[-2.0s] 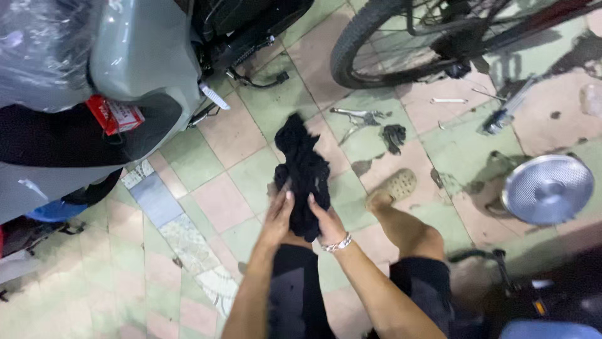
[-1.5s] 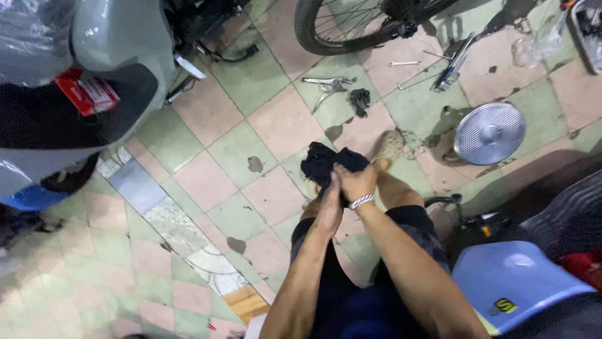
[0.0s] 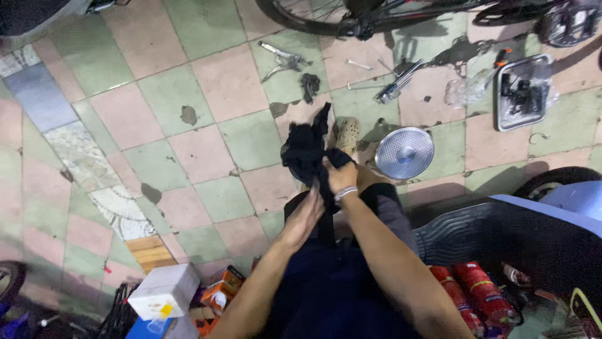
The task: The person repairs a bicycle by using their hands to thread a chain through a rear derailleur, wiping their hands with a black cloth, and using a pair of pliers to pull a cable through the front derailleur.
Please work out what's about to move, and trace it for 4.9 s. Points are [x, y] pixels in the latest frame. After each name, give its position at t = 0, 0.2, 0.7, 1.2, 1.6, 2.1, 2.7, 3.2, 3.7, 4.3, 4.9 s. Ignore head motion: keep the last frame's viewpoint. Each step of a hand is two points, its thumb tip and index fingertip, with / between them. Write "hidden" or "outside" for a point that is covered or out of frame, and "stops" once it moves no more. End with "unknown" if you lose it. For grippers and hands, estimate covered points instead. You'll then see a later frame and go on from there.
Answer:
black cloth: [309, 153] [316, 169] [353, 143] [382, 99] [357, 96] [350, 87] [281, 140] [300, 124] stops
bicycle chain: hidden hidden outside outside outside outside outside outside outside [362, 46] [373, 49]
left hand: [311, 195]/[318, 182] [320, 198]/[287, 163] [387, 171]/[384, 156] [407, 85]/[381, 91] [337, 97]/[335, 99] [349, 90]/[340, 91] [300, 124]/[291, 127] [342, 68]/[340, 65] [344, 43]/[334, 39] [358, 49]/[353, 45] [372, 52]/[367, 45]
right hand: [323, 159]/[327, 158] [331, 168]/[331, 174] [382, 133]/[388, 149] [424, 77]/[394, 101] [388, 120]/[385, 123] [342, 92]/[336, 88] [358, 117]/[351, 111] [405, 59]/[409, 55] [399, 55]/[401, 53] [371, 49]/[370, 47] [379, 52]/[378, 51]

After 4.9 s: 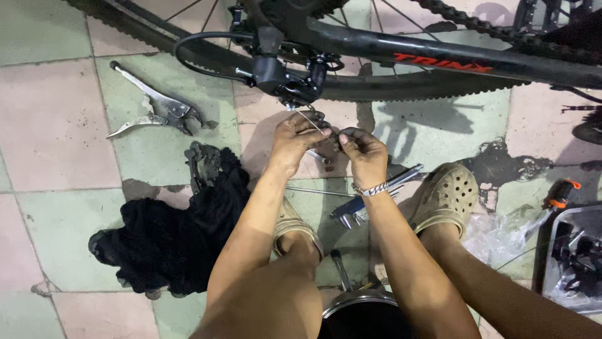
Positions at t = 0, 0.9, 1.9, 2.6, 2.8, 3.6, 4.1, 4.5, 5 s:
bicycle chain: [325, 130] [339, 126] [337, 125] [335, 124] [336, 124] [329, 128] [317, 128] [324, 122] [352, 142]
left hand: [327, 133]/[321, 117] [334, 134]/[328, 115] [333, 135]/[325, 124] [332, 136]/[327, 124] [331, 137]/[327, 125] [325, 138]/[321, 130] [319, 141]/[318, 132] [321, 140]/[318, 127] [337, 155]/[344, 144]
right hand: [342, 138]/[341, 134] [344, 143]/[349, 137] [345, 140]/[352, 132] [345, 136]/[351, 128] [344, 137]/[349, 130] [341, 142]/[340, 136] [335, 159]/[331, 144] [342, 143]/[340, 135] [353, 150]/[352, 147]

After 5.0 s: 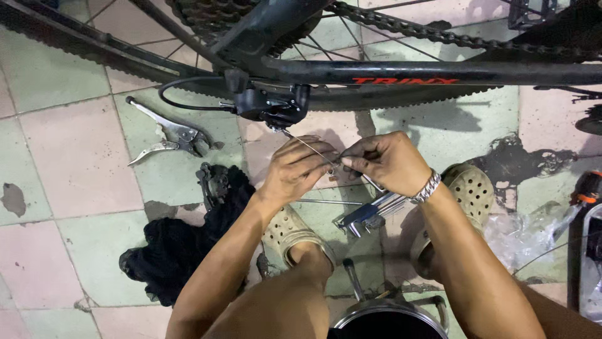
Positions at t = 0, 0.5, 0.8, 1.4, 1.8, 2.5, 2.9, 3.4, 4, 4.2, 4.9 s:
bicycle chain: [337, 158] [333, 156] [335, 155] [343, 133] [355, 142] [328, 131] [357, 124] [362, 124] [367, 129] [363, 131] [363, 137]
black rear derailleur: [268, 104] [268, 104] [268, 104] [268, 104] [268, 104] [268, 104] [268, 104] [279, 93] [283, 91] [278, 93] [281, 98]
left hand: [330, 169]/[336, 158] [333, 168]/[333, 158] [331, 162]/[332, 149] [294, 186]/[290, 169] [327, 128]/[321, 147] [351, 143]/[335, 138] [235, 119]/[218, 108] [233, 77]/[225, 57] [265, 99]/[236, 71] [257, 113]/[241, 83] [306, 103]/[269, 92]
right hand: [347, 162]/[347, 159] [343, 158]/[342, 161] [344, 150]/[339, 154] [378, 145]/[381, 131] [390, 151]/[396, 142] [357, 163]/[358, 149] [394, 135]/[400, 126] [411, 148]/[413, 131] [410, 156]/[408, 149] [411, 156]/[405, 150] [412, 167]/[410, 157]

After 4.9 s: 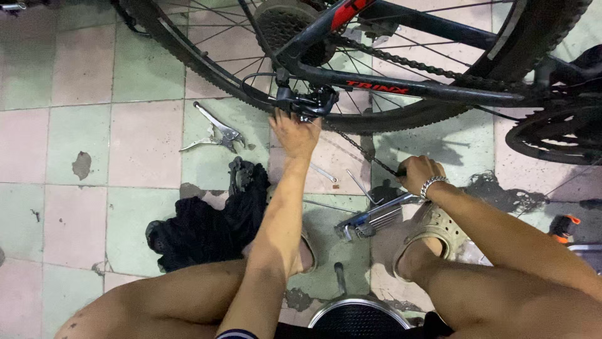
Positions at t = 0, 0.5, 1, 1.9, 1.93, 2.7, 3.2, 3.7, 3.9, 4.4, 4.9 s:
bicycle chain: [362, 151] [360, 151] [346, 142] [345, 145] [346, 146] [362, 150] [337, 114] [336, 115] [331, 112] [331, 105] [334, 108]
black rear derailleur: [303, 100] [302, 101] [304, 102] [303, 103] [305, 105] [318, 107] [312, 106] [317, 98] [317, 98] [304, 101] [298, 103]
left hand: [320, 114]/[296, 102] [329, 116]/[299, 110] [327, 119]/[303, 122] [325, 117]/[303, 119] [326, 117]/[302, 120] [341, 110]/[317, 111] [343, 119]/[318, 112] [338, 135]/[325, 129] [303, 133]/[293, 130] [279, 106]/[277, 80] [270, 104]/[267, 90]
right hand: [398, 178]/[398, 172] [394, 164]/[401, 155] [338, 95]/[337, 99] [333, 108]/[344, 111] [339, 111]/[348, 109] [392, 181]/[391, 153] [336, 107]/[340, 88] [350, 113]/[353, 103] [359, 106]/[358, 88] [326, 118]/[329, 93] [340, 113]/[339, 100]

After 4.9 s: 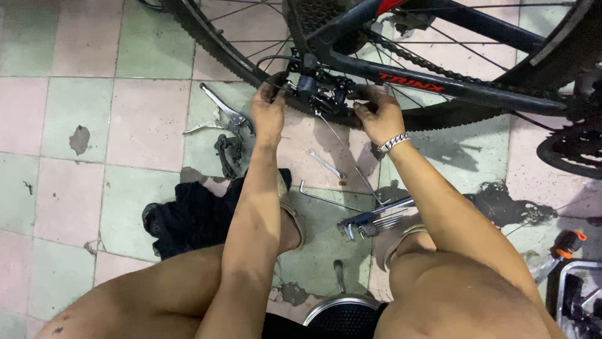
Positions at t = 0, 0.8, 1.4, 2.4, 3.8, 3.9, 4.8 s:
bicycle chain: [352, 102] [351, 91] [355, 93] [355, 95] [349, 86] [348, 85] [342, 87]
left hand: [285, 91]/[283, 76] [279, 75]/[275, 67] [282, 85]/[283, 73] [281, 91]/[281, 81] [292, 76]/[289, 61] [294, 75]/[292, 63] [289, 81]/[282, 67]
right hand: [358, 107]/[359, 93] [353, 90]/[354, 74] [354, 111]/[357, 86] [350, 110]/[356, 86] [344, 86]/[352, 80] [345, 86]/[351, 80] [345, 86]/[345, 83]

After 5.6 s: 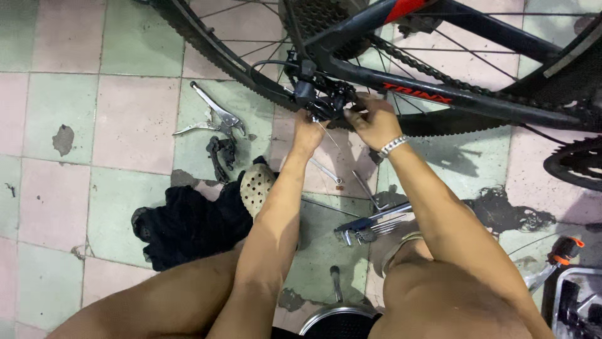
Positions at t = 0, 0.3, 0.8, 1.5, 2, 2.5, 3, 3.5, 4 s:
bicycle chain: [353, 105] [355, 103] [362, 101] [350, 95] [351, 94] [355, 94] [342, 132] [345, 133] [338, 136]
black rear derailleur: [320, 97] [320, 98] [319, 96] [319, 97] [321, 95] [321, 96] [329, 104] [336, 96] [330, 100]
left hand: [330, 118]/[318, 104] [336, 117]/[326, 107] [323, 106]/[322, 96] [329, 112]/[325, 99] [275, 73]/[270, 64] [295, 93]/[296, 80] [336, 126]/[338, 117] [346, 127]/[350, 120] [355, 136]/[354, 129]
right hand: [348, 112]/[352, 99] [356, 102]/[360, 92] [364, 109]/[366, 98] [351, 91]/[358, 97] [356, 94]/[359, 89] [359, 94]/[364, 94] [345, 123]/[349, 108] [346, 116]/[361, 117] [341, 117]/[352, 112]

